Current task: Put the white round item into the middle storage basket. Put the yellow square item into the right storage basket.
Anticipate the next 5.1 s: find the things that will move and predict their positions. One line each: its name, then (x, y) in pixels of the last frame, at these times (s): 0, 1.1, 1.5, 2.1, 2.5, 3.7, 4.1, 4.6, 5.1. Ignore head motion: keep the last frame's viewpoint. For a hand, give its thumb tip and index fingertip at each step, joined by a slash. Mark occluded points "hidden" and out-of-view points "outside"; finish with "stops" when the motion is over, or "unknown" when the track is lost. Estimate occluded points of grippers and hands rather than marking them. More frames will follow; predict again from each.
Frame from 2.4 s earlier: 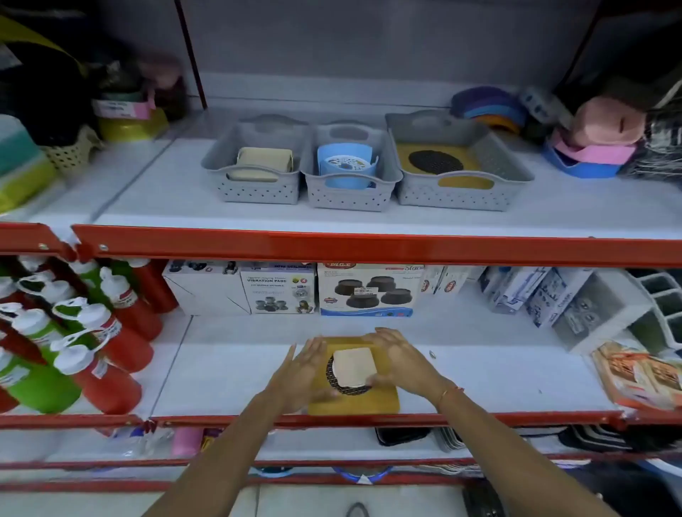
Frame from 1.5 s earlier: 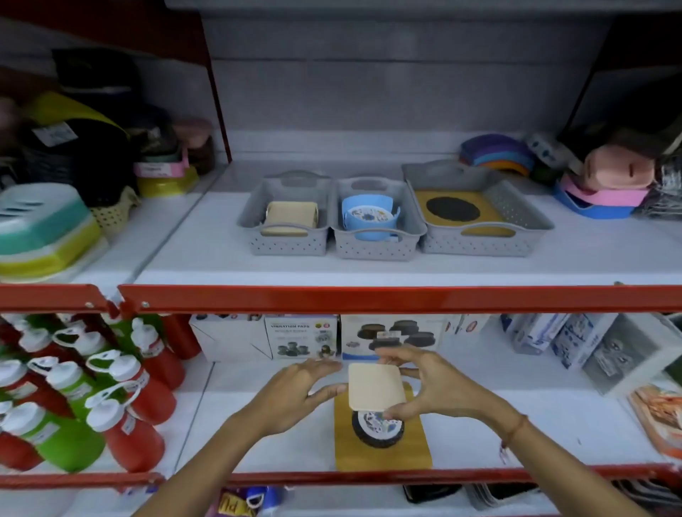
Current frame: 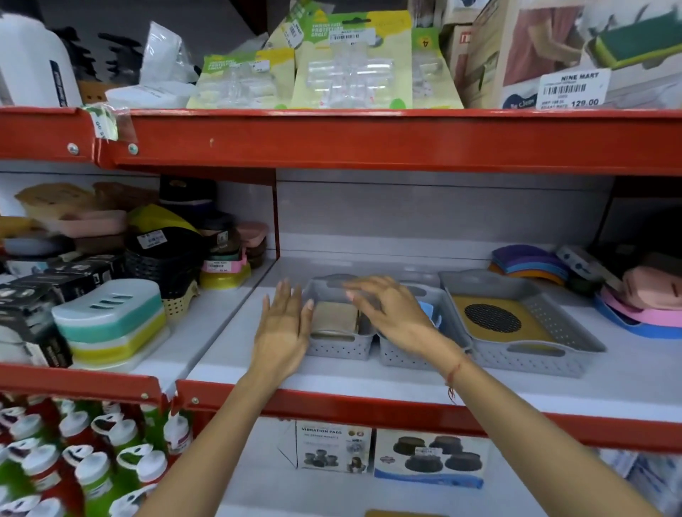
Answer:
white round patterned coaster: hidden outside (462, 503) (431, 313) (419, 313) (412, 318) stops
yellow square mat with black mesh circle: (405, 514) (405, 514) (405, 514) (405, 514) (405, 514) (405, 514) outside outside (605, 334)
left hand: (309, 300)/(298, 282) outside (404, 487)/(414, 457) (406, 346)/(403, 338) (404, 339)/(400, 336) outside outside outside/(446, 516) (620, 399)/(528, 320)
right hand: (350, 293)/(342, 286) outside/(426, 516) outside/(456, 469) (422, 329)/(431, 307) (405, 324)/(414, 314) outside outside outside (657, 409)/(644, 315)

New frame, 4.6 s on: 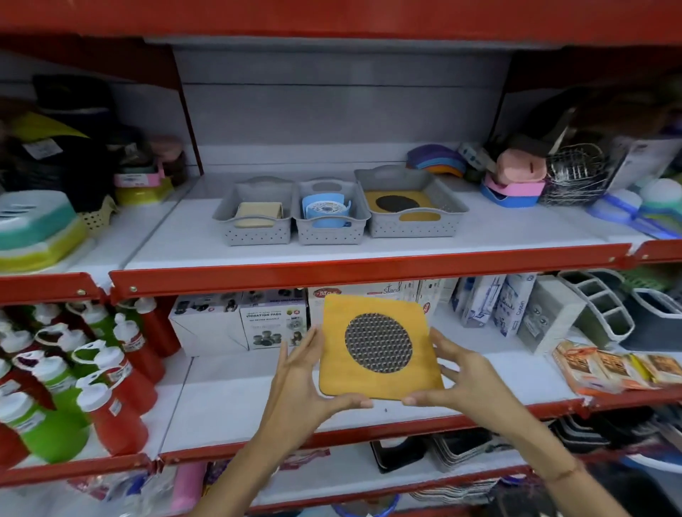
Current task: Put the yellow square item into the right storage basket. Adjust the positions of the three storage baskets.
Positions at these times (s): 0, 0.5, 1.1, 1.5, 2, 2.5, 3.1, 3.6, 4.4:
yellow square mat with black mesh circle: (378, 344) (436, 186) (406, 197) (396, 216) (395, 210) (385, 202) (403, 207) stops
left hand: (381, 410)/(335, 314) (447, 221)/(401, 183) (405, 208)/(380, 209) (374, 212)/(364, 208) (387, 207)/(378, 208) (387, 184)/(379, 186) (250, 226)/(262, 199) (254, 225)/(268, 207) (269, 230)/(272, 233)
right hand: (407, 409)/(423, 325) (471, 226)/(480, 170) (437, 210)/(434, 186) (435, 219)/(430, 203) (425, 213)/(424, 208) (411, 202)/(420, 201) (328, 219)/(319, 183) (326, 220)/(325, 197) (303, 225)/(320, 240)

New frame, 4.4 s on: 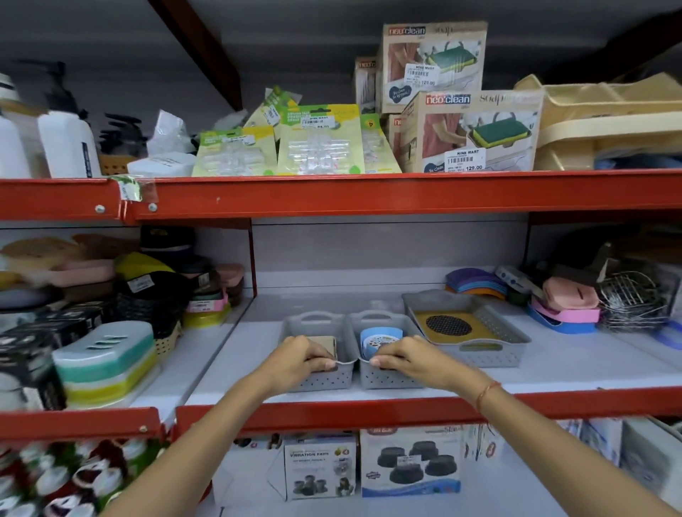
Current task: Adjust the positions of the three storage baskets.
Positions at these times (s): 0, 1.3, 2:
small gray perforated basket: (386, 353) (401, 362) (404, 365)
large gray perforated basket: (462, 330) (468, 337) (486, 355)
left hand: (334, 363)/(335, 365) (396, 378)/(397, 369) (396, 383)/(397, 378)
right hand: (369, 359)/(385, 374) (481, 349)/(468, 349) (498, 379)/(493, 382)

